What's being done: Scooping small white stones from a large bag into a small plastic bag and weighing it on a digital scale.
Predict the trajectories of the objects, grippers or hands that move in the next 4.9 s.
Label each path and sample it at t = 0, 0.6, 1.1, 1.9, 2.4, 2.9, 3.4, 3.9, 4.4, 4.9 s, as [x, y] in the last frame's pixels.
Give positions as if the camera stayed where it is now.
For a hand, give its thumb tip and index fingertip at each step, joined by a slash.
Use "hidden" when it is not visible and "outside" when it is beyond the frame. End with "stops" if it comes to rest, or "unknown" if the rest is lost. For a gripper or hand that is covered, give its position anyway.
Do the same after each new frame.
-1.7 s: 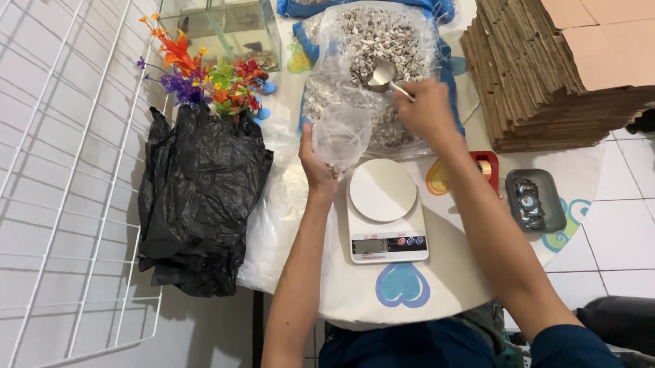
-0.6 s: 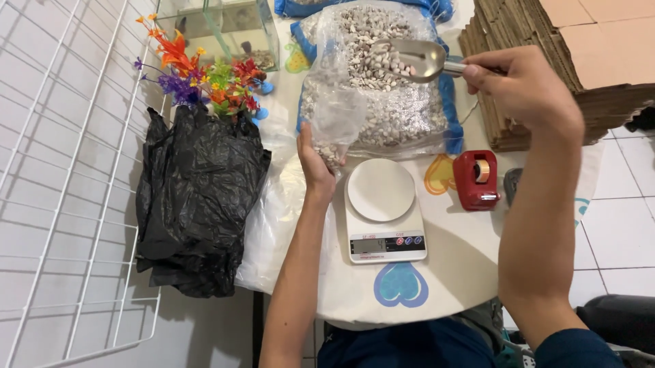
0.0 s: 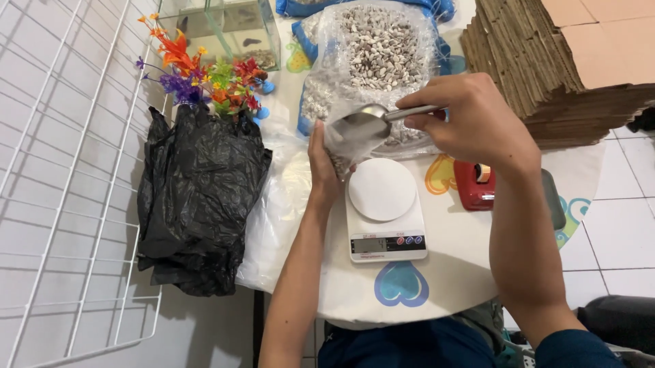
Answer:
metal scoop: [368, 124] [412, 73] [374, 72] [414, 67] [365, 87] [413, 76] [409, 75] [417, 73] [380, 102] [397, 62]
small clear plastic bag of stones: [346, 143] [334, 142] [329, 137] [333, 125] [330, 128] [334, 134] [329, 128] [330, 128] [332, 130] [322, 132]
left hand: [318, 121]/[336, 125] [306, 122]/[322, 119] [301, 121]/[321, 131] [304, 122]/[317, 118] [300, 123]/[321, 116] [302, 120]/[316, 118] [299, 122]/[318, 123] [297, 122]/[322, 118] [301, 121]/[327, 119] [289, 122]/[314, 119]
right hand: [409, 119]/[399, 106] [439, 79]/[441, 72] [396, 91]/[395, 90] [463, 75]/[456, 77] [422, 94]/[413, 70] [429, 80]/[436, 77] [435, 84]/[437, 86] [459, 79]/[455, 98] [430, 96]/[425, 80] [431, 77]/[430, 74]

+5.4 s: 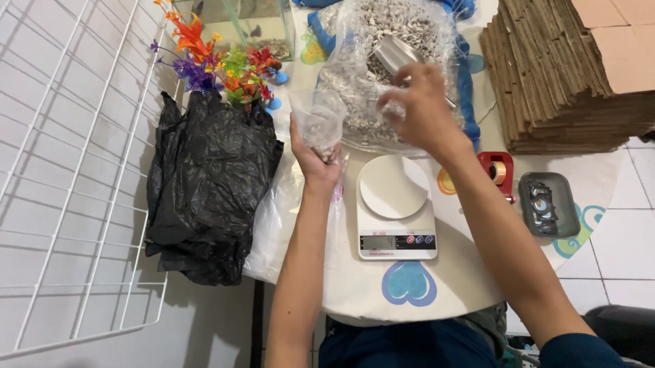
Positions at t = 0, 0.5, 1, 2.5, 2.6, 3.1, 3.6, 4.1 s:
small clear plastic bag of stones: [319, 129] [324, 124] [331, 125] [394, 129] [396, 131] [386, 126] [394, 132] [398, 128]
left hand: [293, 115]/[316, 121] [293, 110]/[322, 121] [299, 111]/[324, 122] [383, 146]/[381, 111] [394, 179]/[386, 114] [387, 143]/[388, 131] [391, 152]/[390, 147] [405, 163]/[400, 143]
right hand: [381, 116]/[380, 109] [367, 144]/[353, 142] [368, 136]/[363, 135] [420, 98]/[400, 82] [428, 100]/[403, 84] [415, 126]/[403, 120] [422, 132]/[419, 136] [388, 143]/[405, 115]

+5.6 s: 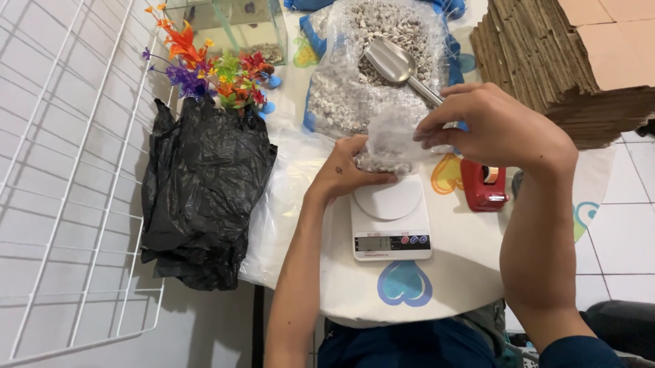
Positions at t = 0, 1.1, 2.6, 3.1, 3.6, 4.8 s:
metal scoop: [393, 63] [393, 63] [393, 63] [393, 63] [393, 63] [428, 70]
small clear plastic bag of stones: [391, 143] [396, 153] [390, 152] [402, 147] [368, 128] [341, 117]
left hand: [395, 180]/[389, 149] [323, 114]/[347, 124] [340, 115]/[350, 125] [372, 130]/[395, 131] [342, 112]/[359, 106] [312, 117]/[318, 104]
right hand: [425, 141]/[417, 139] [426, 128]/[410, 114] [396, 182]/[397, 159] [392, 155]/[394, 143] [410, 131]/[405, 109] [461, 81]/[475, 65]

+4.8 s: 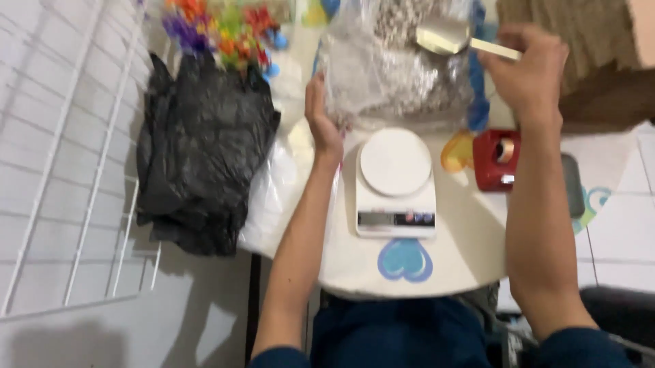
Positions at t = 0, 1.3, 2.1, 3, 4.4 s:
metal scoop: [446, 37] [437, 56] [398, 77] [471, 264] [436, 22]
small clear plastic bag of stones: [348, 87] [358, 95] [367, 92] [344, 92] [369, 82]
left hand: [318, 85]/[324, 71] [321, 90]/[330, 71] [330, 94]/[330, 68] [316, 91]/[327, 79] [384, 129]/[364, 72]
right hand: [480, 51]/[497, 33] [519, 24]/[519, 18] [456, 44]/[464, 38] [429, 223]/[441, 210] [448, 72]/[456, 58]

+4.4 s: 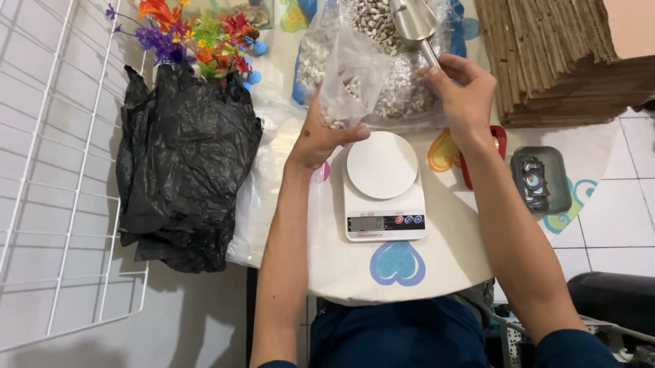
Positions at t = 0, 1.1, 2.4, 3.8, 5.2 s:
metal scoop: [416, 20] [385, 90] [379, 91] [403, 30] [401, 31]
small clear plastic bag of stones: [351, 84] [355, 95] [355, 93] [324, 85] [384, 155]
left hand: [368, 131]/[346, 74] [323, 90]/[314, 64] [318, 85]/[329, 67] [316, 97]/[335, 70] [288, 84]/[314, 79]
right hand: [430, 70]/[438, 57] [461, 55]/[456, 57] [455, 52]/[438, 66] [423, 95]/[409, 69] [432, 132]/[394, 105]

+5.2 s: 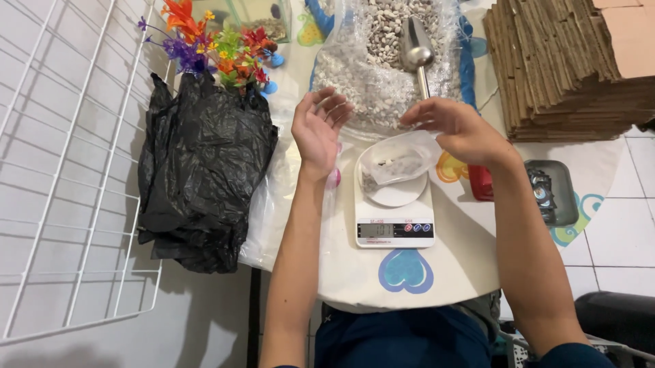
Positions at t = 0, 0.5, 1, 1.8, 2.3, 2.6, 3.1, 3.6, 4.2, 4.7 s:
metal scoop: [417, 47] [417, 47] [417, 47] [417, 47] [417, 47] [417, 47] [437, 26] [412, 90] [375, 117] [372, 117]
small clear plastic bag of stones: [396, 164] [396, 164] [397, 164] [400, 146] [365, 120] [353, 114] [346, 109] [339, 111] [346, 117] [350, 120]
left hand: [306, 94]/[331, 89] [306, 94]/[329, 89] [309, 95]/[332, 91] [361, 108]/[390, 121] [332, 89]/[369, 108] [318, 93]/[350, 109] [299, 103]/[311, 92] [291, 109]/[315, 93] [297, 110]/[312, 101] [307, 104]/[314, 95]
right hand: [443, 143]/[407, 116] [442, 139]/[409, 121] [417, 179]/[396, 147] [392, 137]/[397, 122] [417, 117]/[417, 82] [411, 113]/[417, 86] [504, 62]/[488, 59] [496, 68]/[475, 81] [435, 94]/[434, 101] [439, 89]/[423, 97]

